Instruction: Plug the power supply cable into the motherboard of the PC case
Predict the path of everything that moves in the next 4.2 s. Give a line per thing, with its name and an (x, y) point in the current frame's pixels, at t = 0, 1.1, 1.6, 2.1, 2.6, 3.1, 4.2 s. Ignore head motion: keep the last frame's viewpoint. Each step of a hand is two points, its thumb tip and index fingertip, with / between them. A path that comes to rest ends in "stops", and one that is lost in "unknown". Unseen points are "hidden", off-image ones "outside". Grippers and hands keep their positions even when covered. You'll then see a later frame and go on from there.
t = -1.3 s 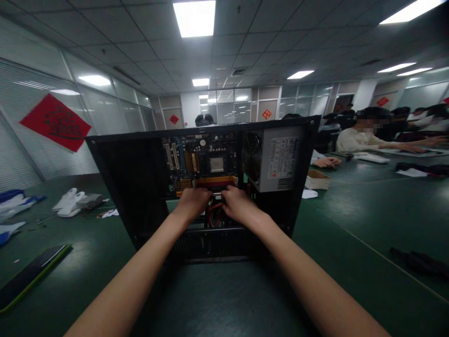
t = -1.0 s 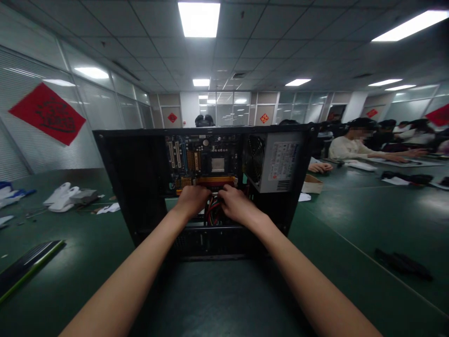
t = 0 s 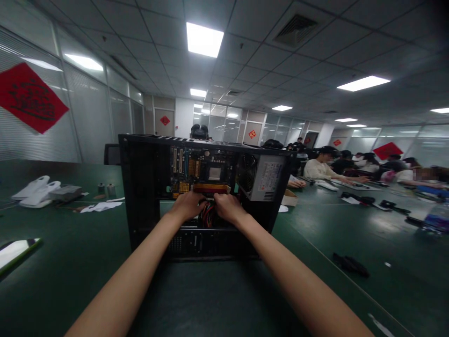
black open PC case: (205, 197) (205, 197) (205, 197) (205, 197) (205, 197) (209, 200) (205, 209)
left hand: (206, 202)/(207, 201) (208, 201)/(205, 203) (208, 201)/(205, 202) (203, 200)/(203, 200) (208, 200)/(203, 202) (213, 217)/(210, 224) (202, 216)/(201, 223)
right hand: (220, 204)/(216, 202) (222, 204)/(218, 204) (222, 203)/(218, 203) (219, 201)/(217, 203) (220, 200)/(218, 203) (240, 230)/(246, 230) (239, 244)/(244, 249)

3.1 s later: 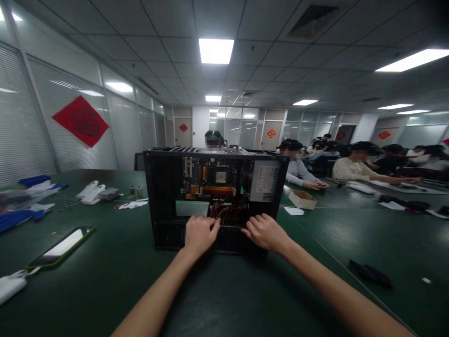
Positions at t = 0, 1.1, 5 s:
left hand: (218, 215)/(216, 221) (208, 213)/(208, 220) (179, 215)/(181, 209)
right hand: (242, 228)/(249, 228) (240, 240)/(245, 245) (192, 283)/(203, 274)

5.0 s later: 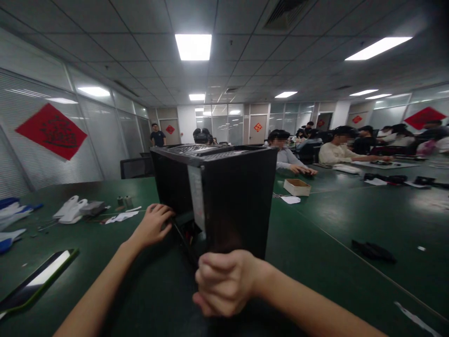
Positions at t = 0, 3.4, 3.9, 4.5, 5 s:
black open PC case: (214, 206) (216, 192) (219, 191) (215, 195) (213, 200)
left hand: (173, 222)/(175, 215) (207, 222)/(203, 222) (207, 222)/(202, 223) (206, 221)/(202, 224) (202, 223)/(197, 230)

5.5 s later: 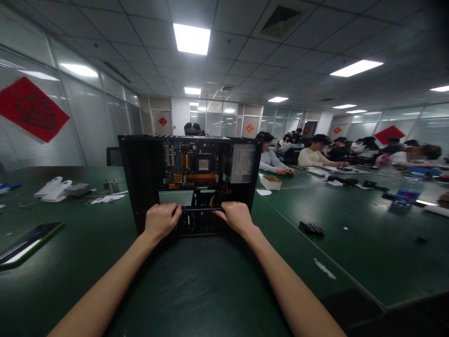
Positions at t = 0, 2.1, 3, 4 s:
multicolored power supply cable: (218, 196) (201, 183) (212, 192) (202, 179)
left hand: (181, 208)/(175, 216) (195, 180)/(198, 176) (206, 187)/(212, 188) (197, 175)/(198, 169)
right hand: (214, 212)/(225, 213) (197, 189)/(198, 196) (197, 204)/(200, 198) (206, 170)/(197, 166)

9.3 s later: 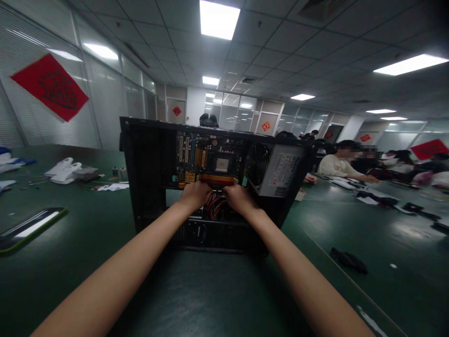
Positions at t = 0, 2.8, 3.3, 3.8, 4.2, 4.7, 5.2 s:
black open PC case: (212, 187) (143, 214) (170, 213) (199, 213) (203, 196) (206, 192) (206, 192)
multicolored power supply cable: (215, 200) hidden hidden hidden (189, 196) stops
right hand: (226, 193)/(223, 196) (83, 279)/(76, 278) unknown

